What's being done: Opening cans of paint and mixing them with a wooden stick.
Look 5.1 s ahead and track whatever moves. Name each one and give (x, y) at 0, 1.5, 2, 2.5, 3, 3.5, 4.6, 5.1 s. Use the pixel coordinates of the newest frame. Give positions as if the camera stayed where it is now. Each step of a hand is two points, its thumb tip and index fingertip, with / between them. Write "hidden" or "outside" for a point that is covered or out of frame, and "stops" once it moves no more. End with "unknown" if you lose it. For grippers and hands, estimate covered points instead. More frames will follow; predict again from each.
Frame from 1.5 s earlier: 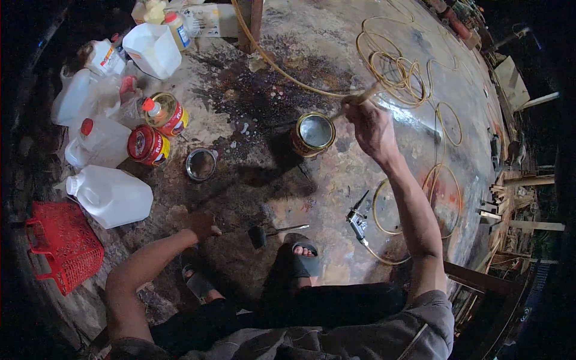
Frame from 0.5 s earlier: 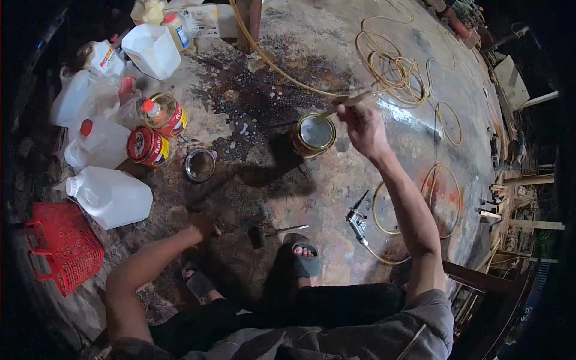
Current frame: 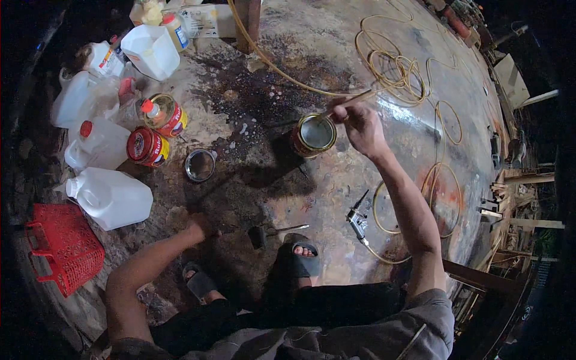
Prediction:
left hand: (215, 235)/(210, 227) (207, 231)/(206, 226) (207, 231)/(207, 224) (208, 232)/(208, 227) (209, 231)/(206, 225) (202, 234)/(203, 227) (213, 234)/(206, 225) (207, 232)/(206, 228)
right hand: (339, 108)/(342, 111) (344, 108)/(345, 110) (343, 107)/(345, 110) (342, 110)/(344, 113) (349, 104)/(347, 109) (353, 103)/(353, 108) (349, 105)/(349, 109) (345, 110)/(347, 115)

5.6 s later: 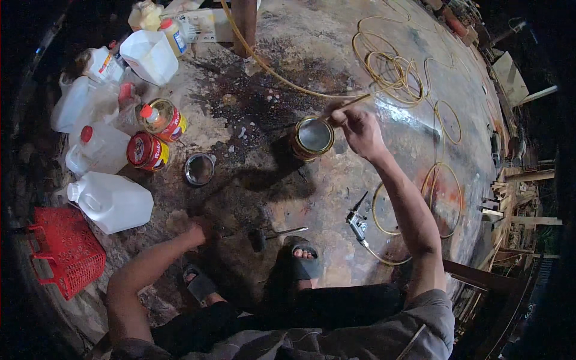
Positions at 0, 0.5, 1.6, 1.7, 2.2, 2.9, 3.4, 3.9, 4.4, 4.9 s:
wooden stirring stick: (342, 109) (341, 108) (349, 108) (353, 102) (348, 99) (341, 102) (344, 101) (344, 102) (341, 116) (347, 109)
hammer with thin metal handle: (272, 236) (272, 236) (272, 236) (272, 236) (272, 236) (272, 236) (272, 236) (268, 233) (230, 223) (166, 230)
left hand: (212, 239)/(209, 232) (213, 241)/(206, 233) (210, 232)/(209, 229) (208, 233)/(207, 231) (204, 231)/(205, 225) (201, 235)/(205, 229) (209, 235)/(212, 228) (254, 251)/(263, 244) (218, 236)/(225, 227) (178, 241)/(177, 232)

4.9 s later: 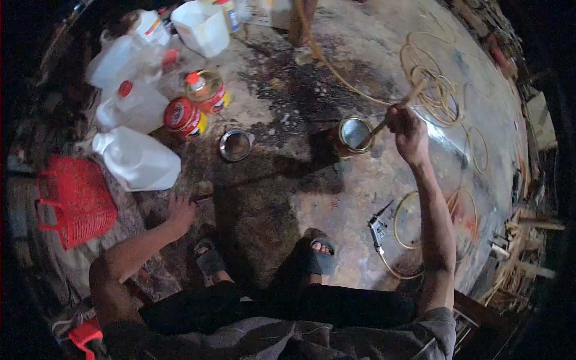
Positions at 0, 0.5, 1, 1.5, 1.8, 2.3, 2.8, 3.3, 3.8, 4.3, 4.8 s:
wooden stirring stick: (392, 115) (387, 112) (386, 122) (385, 114) (382, 118) (381, 113) (393, 113) (367, 98) (370, 92) (360, 92) (371, 104)
left hand: (197, 213)/(198, 203) (223, 220)/(223, 217) (233, 222)/(236, 210) (234, 216)/(237, 208) (234, 221)/(232, 208) (237, 223)/(234, 208) (233, 219)/(230, 211) (241, 198)/(236, 192) (233, 199)/(228, 192) (227, 199)/(220, 191) (235, 208)/(230, 198)
right hand: (394, 113)/(392, 116) (385, 114)/(387, 116) (384, 130)/(385, 126) (384, 119)/(386, 117) (381, 127)/(384, 124) (381, 121)/(382, 118) (385, 122)/(385, 114) (362, 121)/(364, 111) (361, 112)/(368, 104) (353, 115)/(360, 107) (368, 122)/(372, 108)

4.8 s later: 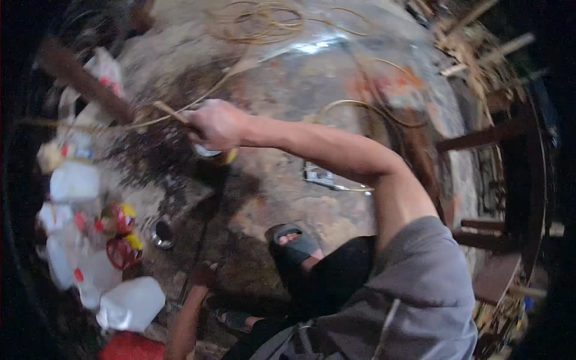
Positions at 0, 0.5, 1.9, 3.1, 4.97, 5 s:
wooden stirring stick: (182, 118) (198, 108) (181, 111) (189, 121) (198, 108) (201, 103)
right hand: (194, 132)/(187, 119) (201, 118)/(197, 111) (194, 128)/(188, 115) (193, 127)/(197, 121) (196, 117)/(198, 111) (196, 116)/(197, 110)

